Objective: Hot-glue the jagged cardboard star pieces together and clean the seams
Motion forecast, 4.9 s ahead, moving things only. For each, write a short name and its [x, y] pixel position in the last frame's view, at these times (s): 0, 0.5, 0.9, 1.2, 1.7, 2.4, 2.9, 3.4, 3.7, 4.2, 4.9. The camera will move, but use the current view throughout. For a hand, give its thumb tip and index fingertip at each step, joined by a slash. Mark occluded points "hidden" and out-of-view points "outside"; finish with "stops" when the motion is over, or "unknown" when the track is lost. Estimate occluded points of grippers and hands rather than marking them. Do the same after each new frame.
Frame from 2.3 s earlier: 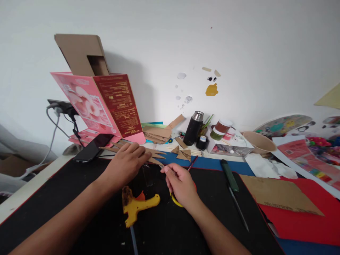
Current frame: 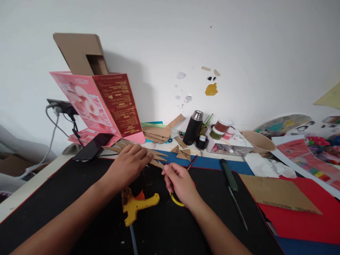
right hand: [163, 163]/[163, 174] [164, 164]/[163, 171] [163, 168]/[163, 176] [163, 168]/[162, 174] [164, 169]/[162, 174] [163, 168]/[162, 172] [163, 169]/[161, 176] [164, 168]/[160, 172] [163, 168]/[161, 173] [163, 168]/[159, 173] [169, 159]/[162, 170]

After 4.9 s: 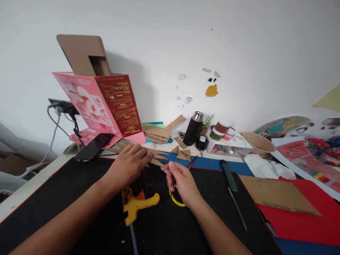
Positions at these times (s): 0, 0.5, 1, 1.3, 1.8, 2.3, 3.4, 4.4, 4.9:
jagged brown cardboard star: [135, 151] [136, 151] [137, 150] [136, 151] [137, 150] [141, 154] [144, 158] stops
right hand: [169, 159]/[162, 170] [166, 162]/[161, 175] [165, 163]/[162, 176] [165, 163]/[163, 176] [175, 156]/[171, 164] [178, 154]/[176, 160] [176, 155]/[175, 164] [175, 157]/[173, 160] [181, 154]/[177, 158]

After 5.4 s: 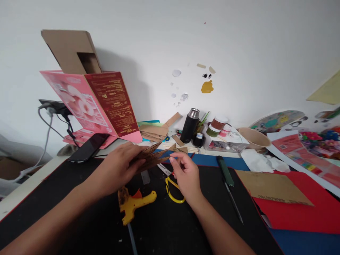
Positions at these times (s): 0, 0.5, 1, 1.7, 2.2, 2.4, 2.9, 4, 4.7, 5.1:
jagged brown cardboard star: [139, 157] [139, 157] [133, 156] [132, 150] [132, 148] [135, 144] [147, 139] [135, 135] [137, 138] [137, 137]
left hand: [145, 158]/[149, 154] [144, 160]/[152, 155] [144, 157]/[152, 151] [141, 159]/[155, 153] [142, 162]/[155, 155] [138, 157]/[152, 149] [136, 143]/[118, 117] [133, 138]/[135, 137] [140, 141]/[140, 142] [136, 140]/[136, 139]
right hand: [171, 158]/[169, 157] [173, 157]/[171, 159] [183, 148]/[182, 162] [171, 154]/[163, 167] [162, 160]/[158, 177] [163, 159]/[160, 175] [164, 158]/[161, 172] [164, 158]/[160, 169] [160, 161]/[157, 170] [164, 159]/[161, 166]

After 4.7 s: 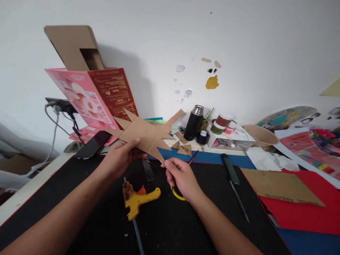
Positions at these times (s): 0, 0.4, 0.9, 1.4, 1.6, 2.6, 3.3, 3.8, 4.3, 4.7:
jagged brown cardboard star: [141, 135] [141, 134] [148, 138] [133, 128] [141, 130] [158, 145] [157, 164] [141, 145] stops
left hand: [144, 138]/[144, 139] [140, 137]/[140, 136] [146, 144]/[147, 141] [136, 133]/[135, 132] [144, 137]/[144, 138] [163, 161]/[162, 171] [156, 164]/[162, 146] [138, 147]/[146, 144] stops
right hand: [164, 158]/[161, 167] [168, 156]/[165, 163] [173, 152]/[169, 163] [171, 153]/[167, 161] [166, 158]/[161, 163] [177, 150]/[175, 172] [178, 150]/[179, 166] [176, 150]/[172, 164] [174, 152]/[170, 166] [180, 148]/[174, 162]

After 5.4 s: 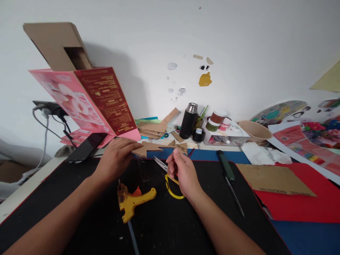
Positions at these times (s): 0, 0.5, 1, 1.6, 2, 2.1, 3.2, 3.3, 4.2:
jagged brown cardboard star: [137, 147] [136, 151] [125, 157] [124, 159] [125, 159] [125, 160] [125, 160] [125, 160] [121, 152]
left hand: [131, 150]/[142, 146] [127, 154]/[136, 147] [120, 160]/[124, 154] [116, 161]/[123, 155] [116, 161]/[122, 155] [116, 161]/[123, 155] [119, 162]/[123, 156] [119, 163]/[123, 156] [114, 155]/[116, 152]
right hand: [175, 147]/[168, 162] [177, 146]/[169, 161] [160, 157]/[160, 169] [159, 163]/[159, 173] [158, 163]/[158, 173] [158, 163]/[158, 172] [158, 162]/[157, 173] [158, 162]/[157, 173] [135, 216]/[135, 191]

